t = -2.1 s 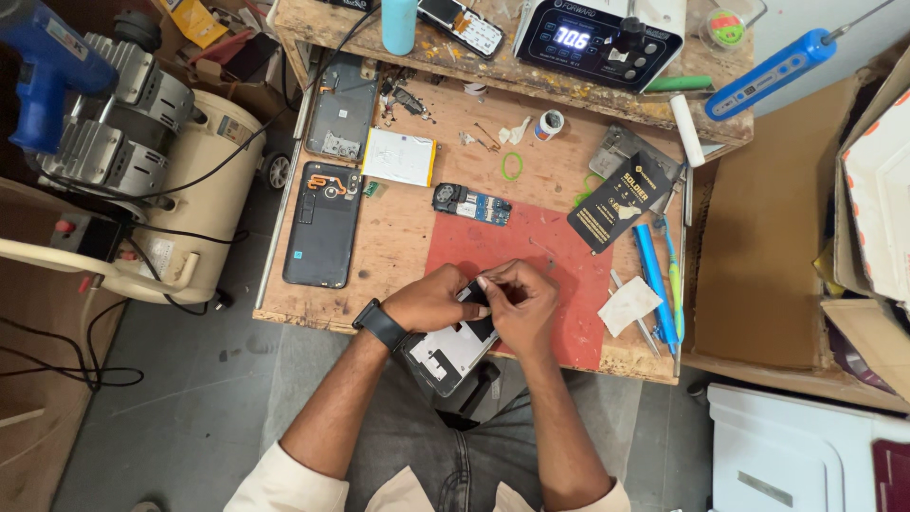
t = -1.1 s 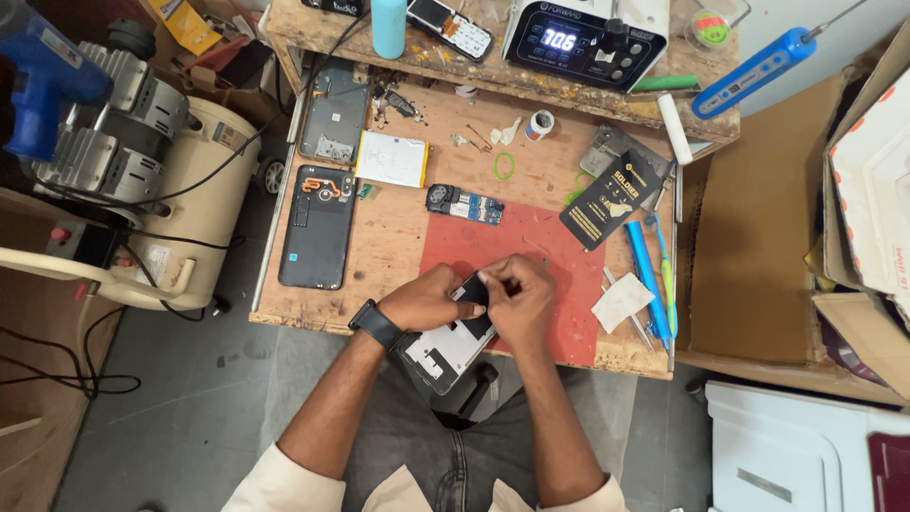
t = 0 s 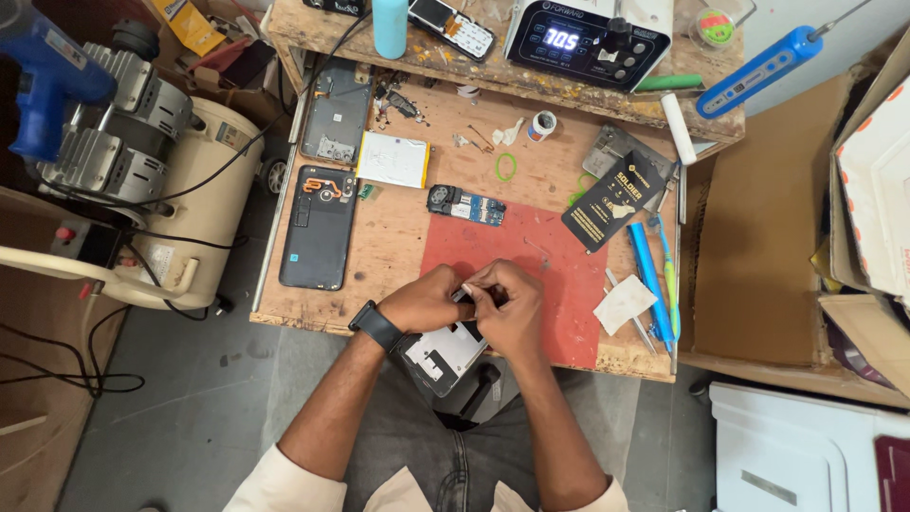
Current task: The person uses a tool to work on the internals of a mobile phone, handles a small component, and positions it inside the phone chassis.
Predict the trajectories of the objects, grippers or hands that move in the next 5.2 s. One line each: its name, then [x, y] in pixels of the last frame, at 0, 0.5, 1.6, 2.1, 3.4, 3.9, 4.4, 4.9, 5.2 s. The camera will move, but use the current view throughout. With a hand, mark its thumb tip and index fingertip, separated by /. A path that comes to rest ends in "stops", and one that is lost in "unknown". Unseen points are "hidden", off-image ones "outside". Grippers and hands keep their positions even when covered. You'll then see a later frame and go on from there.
right hand: [473, 280]/[480, 285] [478, 270]/[483, 278] [483, 269]/[492, 280] [506, 265]/[510, 256] [490, 266]/[496, 270] [490, 264]/[495, 268] [489, 267]/[495, 272] [489, 267]/[493, 265] [493, 270]/[499, 274]

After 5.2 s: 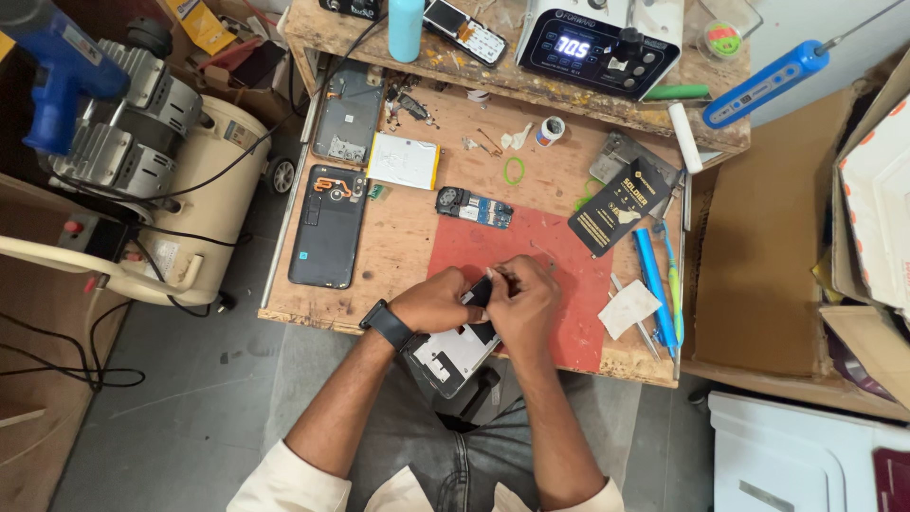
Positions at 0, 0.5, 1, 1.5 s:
opened smartphone chassis: [458, 340] [458, 338] [456, 338] [527, 392]
left hand: [484, 316]/[479, 306] [487, 318]/[468, 321] [488, 314]/[482, 301] [515, 380]/[504, 374]
right hand: [498, 272]/[504, 276] [497, 274]/[503, 279] [489, 278]/[494, 279] [576, 308]/[585, 281]

